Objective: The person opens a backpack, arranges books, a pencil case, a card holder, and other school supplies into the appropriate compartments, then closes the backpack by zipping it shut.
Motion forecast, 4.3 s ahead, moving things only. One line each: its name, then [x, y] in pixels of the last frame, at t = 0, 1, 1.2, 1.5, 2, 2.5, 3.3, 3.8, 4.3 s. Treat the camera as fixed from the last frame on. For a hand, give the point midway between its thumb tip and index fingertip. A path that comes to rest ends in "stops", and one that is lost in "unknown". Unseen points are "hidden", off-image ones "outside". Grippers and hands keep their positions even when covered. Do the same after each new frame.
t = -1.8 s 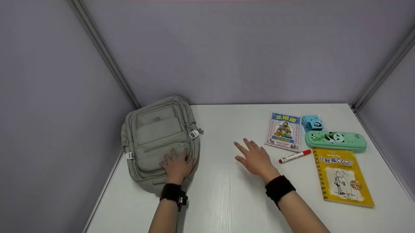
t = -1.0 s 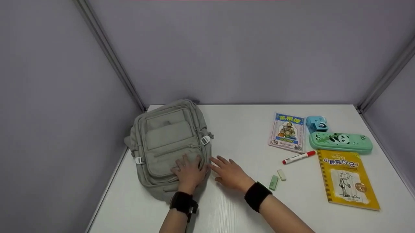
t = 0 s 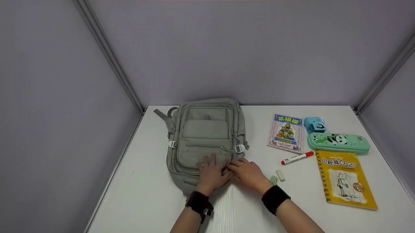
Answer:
gray backpack: [206, 144] [217, 142] [217, 142] [217, 142] [220, 140] [221, 141] [225, 137] stops
left hand: [228, 165] [225, 165] [224, 162] [220, 154] [218, 147] [222, 150] [232, 149] [233, 148] [241, 158]
right hand: [228, 172] [242, 168] [244, 163] [255, 149] [256, 137] [257, 144] [261, 160] [251, 171] [251, 171]

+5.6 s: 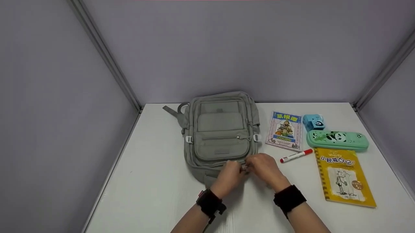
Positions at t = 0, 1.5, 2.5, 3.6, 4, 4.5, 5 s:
left hand: [242, 174] [207, 175] [194, 170] [185, 155] [183, 150] [183, 142] [188, 137]
right hand: [247, 168] [236, 169] [232, 175] [237, 179] stops

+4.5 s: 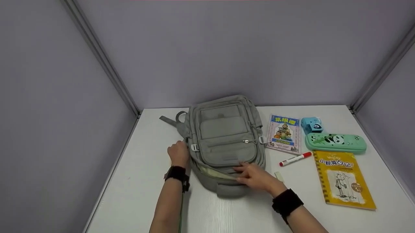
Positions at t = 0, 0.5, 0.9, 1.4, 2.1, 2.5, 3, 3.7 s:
gray backpack: [226, 143] [228, 144] [227, 144] [226, 143] [228, 147] [229, 152] [229, 150] [225, 151]
left hand: [183, 147] [187, 142] [217, 151] [220, 171] [217, 173] [217, 168] [218, 164] [198, 145]
right hand: [238, 182] [237, 181] [235, 174] [234, 172] [241, 170] [244, 166] [242, 148] [247, 136]

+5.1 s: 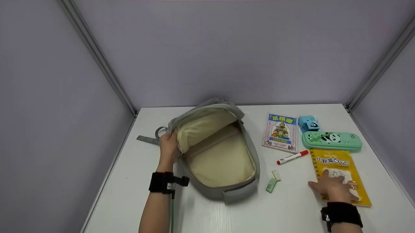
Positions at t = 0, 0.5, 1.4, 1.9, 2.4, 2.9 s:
yellow book: [340, 177] [338, 178] [333, 177] [331, 177] [331, 163] [330, 152]
right hand: [317, 178] [326, 184] [340, 196] [339, 199] [350, 173] [353, 155]

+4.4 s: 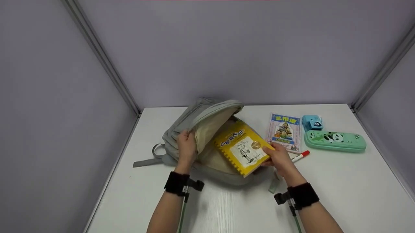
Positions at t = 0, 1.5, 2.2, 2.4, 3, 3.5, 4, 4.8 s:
yellow book: [244, 148] [235, 146] [225, 145] stops
pink and blue book: [284, 132] [284, 132] [284, 132] [284, 132] [284, 132] [284, 133] [283, 141] [284, 142]
red and white marker: [298, 157] [298, 157] [298, 157] [298, 157] [298, 157] [298, 161] [302, 167] [299, 171]
right hand: [263, 146] [255, 144] [242, 146] [260, 139] [279, 147] [280, 152] [285, 162] [295, 160]

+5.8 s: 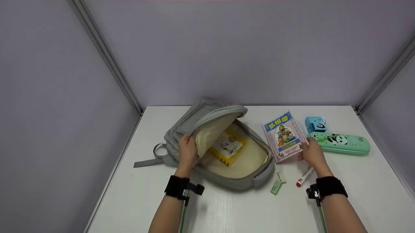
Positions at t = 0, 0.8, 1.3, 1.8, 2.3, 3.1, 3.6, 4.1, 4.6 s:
pink and blue book: [285, 137] [280, 134] [258, 150] [249, 149] [239, 147] [226, 150] [226, 150] [226, 150] hidden
left hand: [192, 138] [192, 137] [194, 133] [195, 133] [195, 132] [198, 131] [200, 138] [215, 148] [224, 160]
right hand: [304, 140] [302, 142] [285, 147] [275, 145] [262, 143] [257, 140] [265, 131] [257, 138] [261, 142]

